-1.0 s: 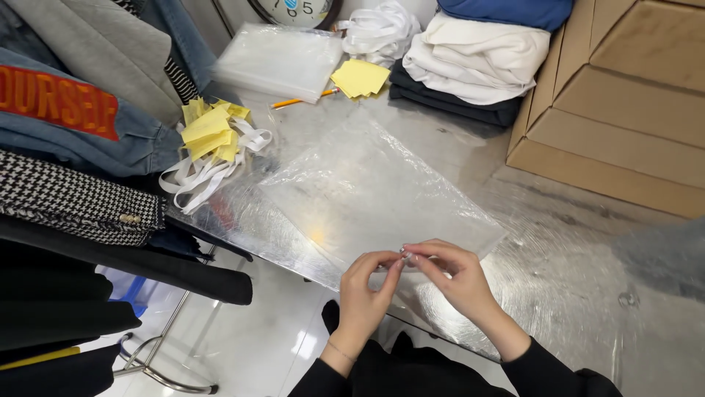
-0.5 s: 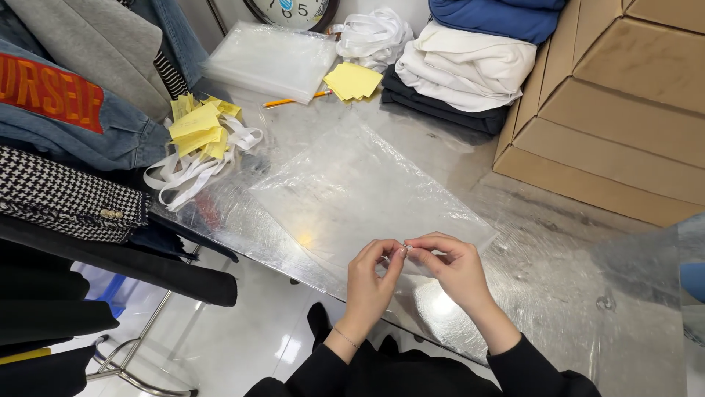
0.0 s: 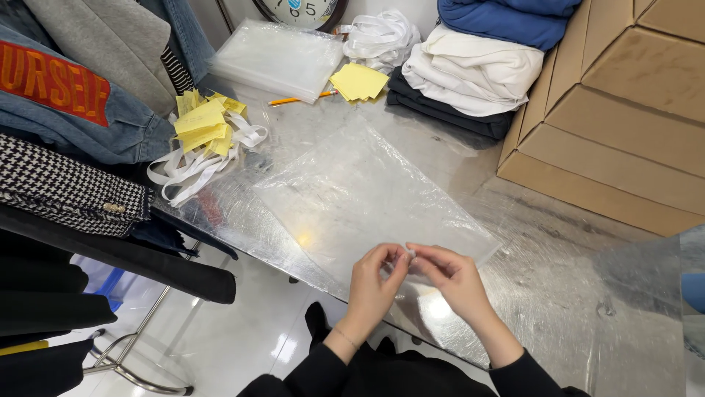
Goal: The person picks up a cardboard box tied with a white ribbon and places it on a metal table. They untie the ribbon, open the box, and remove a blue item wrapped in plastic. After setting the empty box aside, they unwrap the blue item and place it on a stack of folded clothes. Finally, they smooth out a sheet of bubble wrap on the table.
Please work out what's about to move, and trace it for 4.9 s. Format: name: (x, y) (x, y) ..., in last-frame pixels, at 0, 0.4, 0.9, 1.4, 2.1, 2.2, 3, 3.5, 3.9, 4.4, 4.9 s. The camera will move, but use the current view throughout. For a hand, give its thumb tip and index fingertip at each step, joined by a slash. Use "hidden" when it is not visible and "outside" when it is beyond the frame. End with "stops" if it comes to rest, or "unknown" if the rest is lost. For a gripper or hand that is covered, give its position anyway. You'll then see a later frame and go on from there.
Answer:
clear plastic bag: (372, 210) (372, 212) (355, 222) (360, 227) (368, 223) (365, 221) stops
left hand: (407, 257)/(406, 263) (409, 256)/(409, 260) (379, 242)/(382, 243) (287, 231)/(292, 233) (267, 190)/(273, 196) (272, 178)/(276, 183) (303, 254)/(295, 257) (331, 249)/(324, 219) (365, 243)/(351, 210) (359, 243)/(346, 211) (294, 239)/(284, 222)
right hand: (416, 258)/(408, 249) (417, 252)/(413, 248) (409, 275)/(414, 281) (482, 276)/(482, 271) (482, 210)/(471, 200) (456, 209)/(449, 204) (424, 196)/(434, 201) (422, 192)/(436, 204) (425, 194)/(437, 204) (362, 249)/(368, 226) (421, 236)/(438, 213)

